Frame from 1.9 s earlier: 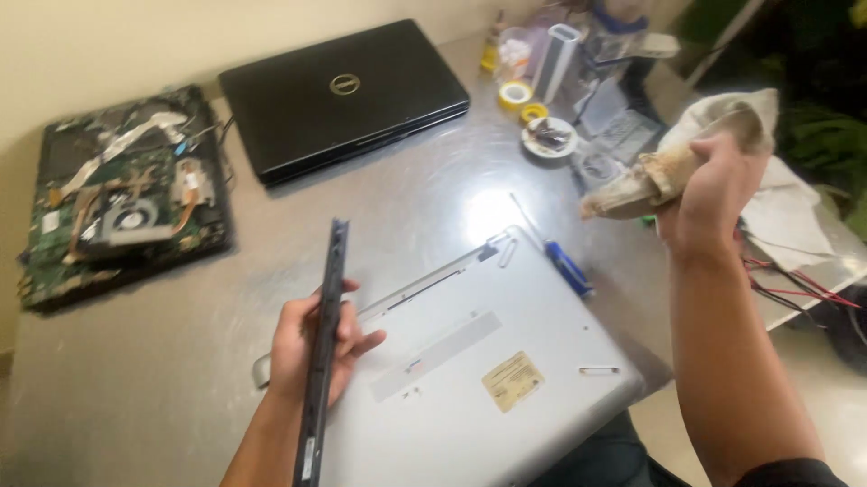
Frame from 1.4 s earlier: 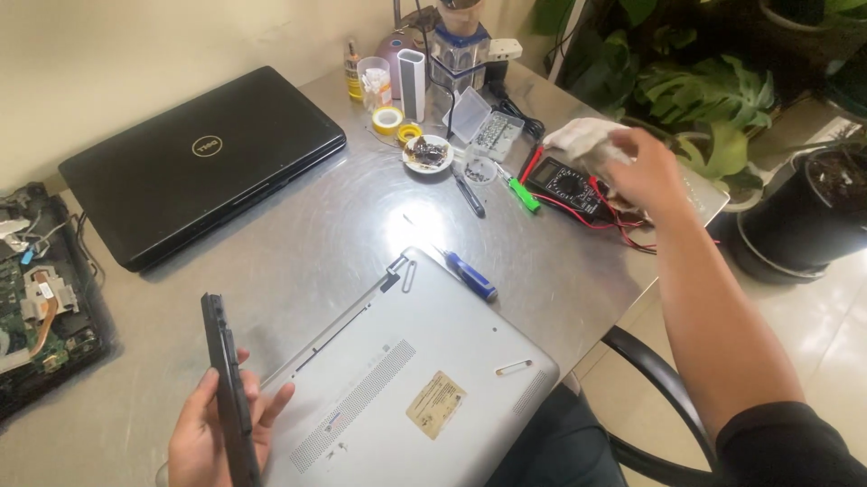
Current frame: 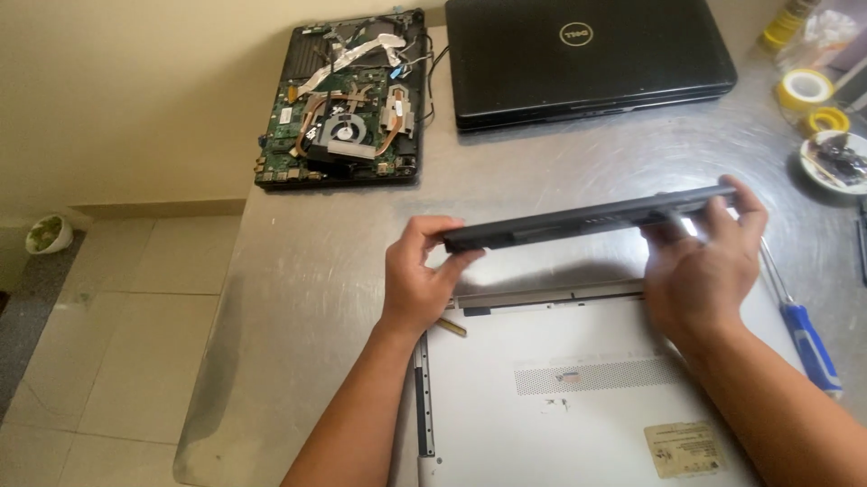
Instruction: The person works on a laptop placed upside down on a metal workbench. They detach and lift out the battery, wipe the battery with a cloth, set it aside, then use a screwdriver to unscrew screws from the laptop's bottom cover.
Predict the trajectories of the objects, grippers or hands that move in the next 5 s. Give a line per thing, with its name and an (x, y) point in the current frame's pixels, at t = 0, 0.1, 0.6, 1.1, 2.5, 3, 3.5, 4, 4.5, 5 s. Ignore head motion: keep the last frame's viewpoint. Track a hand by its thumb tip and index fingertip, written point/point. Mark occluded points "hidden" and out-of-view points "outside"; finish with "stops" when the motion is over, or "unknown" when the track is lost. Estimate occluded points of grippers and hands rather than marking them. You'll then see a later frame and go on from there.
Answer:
long black laptop battery: (589, 221) (592, 229) (579, 251) (573, 202) (523, 210) (524, 210) (501, 203) (466, 196) (466, 222) (423, 218)
left hand: (480, 255)/(459, 228) (492, 265)/(467, 244) (520, 299)/(491, 275) (452, 228)/(439, 211) (437, 233)/(428, 212) (432, 232)/(428, 209) (429, 225)/(410, 205) (440, 240)/(425, 204) (428, 241)/(404, 229) (403, 248)/(380, 252)
right hand: (710, 199)/(722, 182) (712, 198)/(714, 180) (652, 192)/(643, 180) (689, 188)/(706, 169) (628, 203)/(635, 177) (613, 208)/(643, 179) (578, 231)/(592, 183) (548, 262)/(548, 210) (549, 261)/(547, 216) (550, 259)/(549, 221)

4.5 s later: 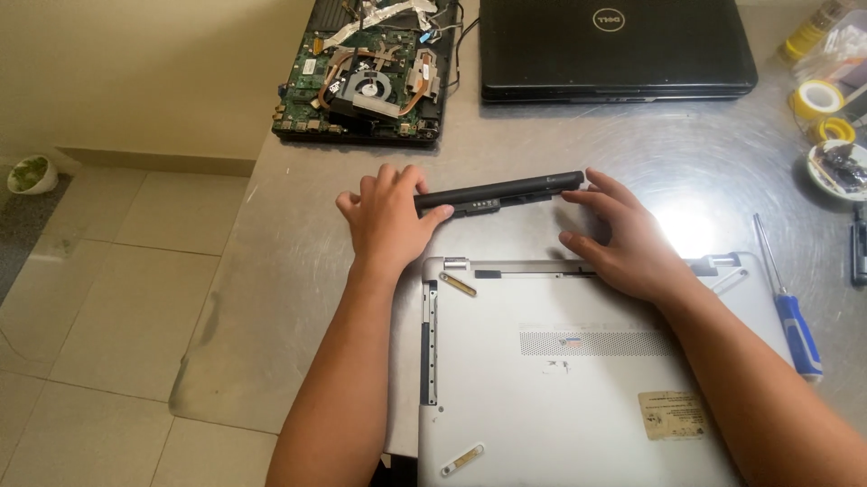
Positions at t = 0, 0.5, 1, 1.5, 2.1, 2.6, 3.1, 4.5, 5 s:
long black laptop battery: (481, 198) (440, 188) (453, 169) (461, 109) (460, 123) stops
blue-handled screwdriver: (788, 308) (788, 308) (788, 308) (788, 308) (792, 319) (795, 327) (795, 310) stops
left hand: (444, 211)/(422, 196) (420, 213)/(397, 216) (436, 205)/(438, 184) (457, 205)/(452, 173) (478, 265)/(487, 258) (499, 271)/(505, 268) stops
right hand: (565, 238)/(567, 196) (565, 237)/(567, 201) (565, 237)/(567, 203) (567, 239)/(569, 208) (785, 151)/(786, 140) (810, 341)/(806, 314) (756, 283)/(758, 252) (671, 295)/(649, 262) (762, 239)/(788, 231)

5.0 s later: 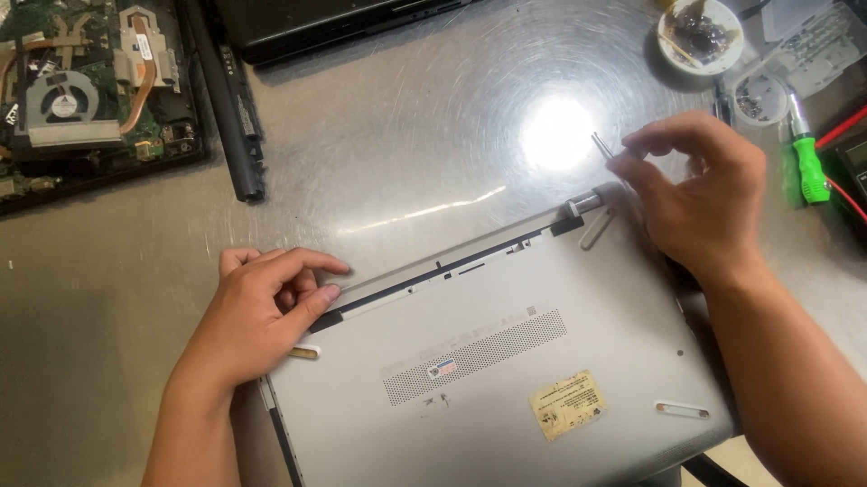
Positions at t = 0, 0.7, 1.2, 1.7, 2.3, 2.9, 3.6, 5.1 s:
blue-handled screwdriver: (626, 173) (626, 173) (626, 173) (626, 173) (838, 240) (737, 474) (726, 443) (507, 244)
silver laptop: (494, 379) (494, 379) (494, 379) (494, 379) (494, 379) (494, 379) (500, 351) (529, 207)
left hand: (333, 292)/(348, 280) (331, 290)/(343, 276) (301, 275)/(321, 265) (281, 268)/(293, 254) (287, 258)/(301, 246) (314, 479)/(293, 422) outside (387, 384)/(386, 319)
right hand: (610, 158)/(633, 145) (585, 212)/(582, 138) (621, 173)/(622, 129) (655, 161)/(629, 162) (782, 365)/(818, 317) outside/(693, 389) (687, 447)/(686, 376) (386, 352)/(399, 354)

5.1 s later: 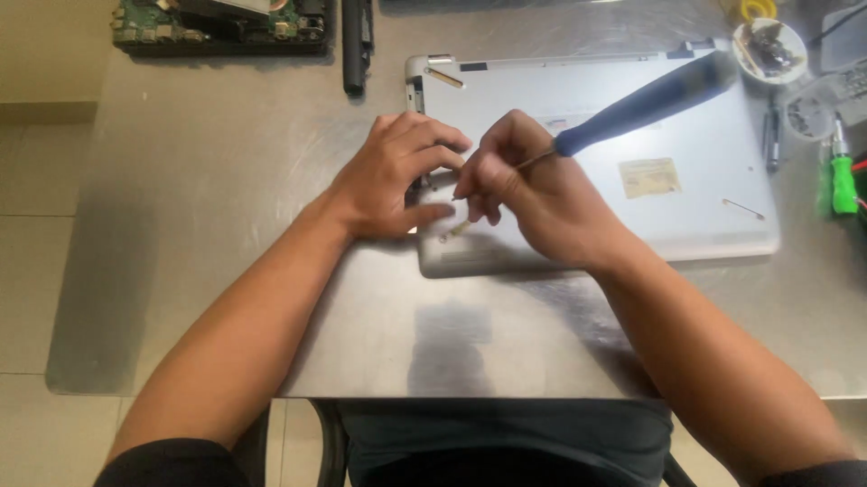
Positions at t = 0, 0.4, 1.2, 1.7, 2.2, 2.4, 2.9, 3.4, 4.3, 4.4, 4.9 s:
blue-handled screwdriver: (583, 135) (534, 136) (452, 174) (462, 180) (450, 163) (445, 163) (471, 159) (483, 163) (471, 137) (473, 126) (533, 105)
left hand: (457, 214)/(461, 177) (436, 178)/(431, 159) (416, 161)/(442, 167) (430, 172)/(446, 180) (420, 164)/(455, 171) (435, 182)/(428, 165) (409, 132)/(413, 88) (416, 152)/(401, 82) (431, 163)/(428, 132) (431, 163)/(428, 131) (437, 167)/(441, 162)
right hand: (476, 159)/(484, 170) (444, 196)/(454, 204) (424, 219)/(430, 217) (435, 223)/(433, 220) (435, 220)/(429, 214) (433, 203)/(449, 208) (435, 204)/(433, 196) (441, 207)/(433, 192) (439, 195)/(433, 178) (442, 193)/(429, 176) (475, 162)/(477, 125)

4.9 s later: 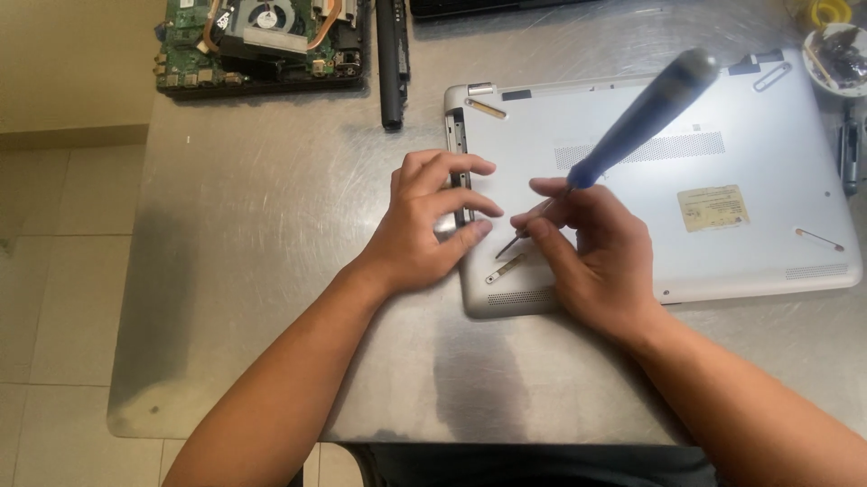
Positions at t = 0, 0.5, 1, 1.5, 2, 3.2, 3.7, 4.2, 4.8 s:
blue-handled screwdriver: (600, 160) (649, 138) (745, 71) (732, 62) (693, 82) outside outside outside outside
left hand: (493, 225)/(496, 216) (514, 238)/(506, 234) (483, 197)/(482, 197) (491, 207)/(488, 202) (492, 198)/(491, 198) outside outside outside outside
right hand: (535, 221)/(538, 183) (564, 193)/(575, 169) (658, 130)/(667, 111) (657, 125)/(661, 110) (692, 127)/(666, 147) outside outside outside outside

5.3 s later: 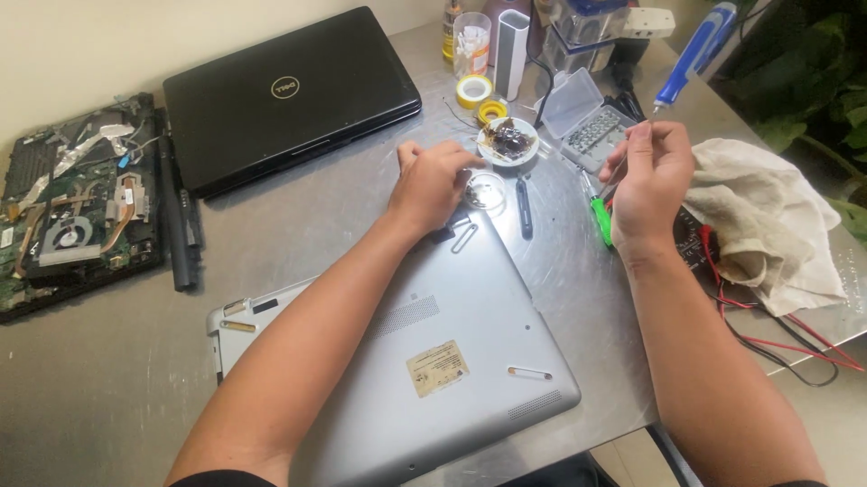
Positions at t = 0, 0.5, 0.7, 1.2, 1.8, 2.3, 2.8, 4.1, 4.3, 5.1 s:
blue-handled screwdriver: (673, 84) (637, 98) (576, 129) (574, 141) (630, 134) (653, 115) (581, 152) (284, 201) (179, 226) (214, 248)
small clear round screw dish: (484, 192) (526, 220) (532, 235) (532, 239) (532, 239) (532, 239) (532, 239) (532, 239) (532, 239) hidden
dark grey pen-like tool: (523, 207) (523, 207) (523, 207) (551, 176) (584, 164) (574, 162) (580, 184) (409, 269) hidden hidden
left hand: (465, 175)/(481, 170) (508, 200)/(519, 200) (513, 216)/(525, 210) (513, 195)/(522, 175) (546, 155)/(538, 153) (569, 168)/(541, 141) (395, 187)/(387, 171) (187, 299)/(196, 279) (187, 304)/(194, 286) (212, 318)/(200, 279)
right hand: (650, 121)/(637, 130) (610, 134)/(607, 136) (573, 159)/(585, 162) (549, 192)/(575, 179) (574, 165)/(612, 185) (579, 164)/(611, 173) (581, 193)/(591, 186) (267, 239)/(262, 236) (186, 261)/(180, 262) (206, 286)/(216, 273)

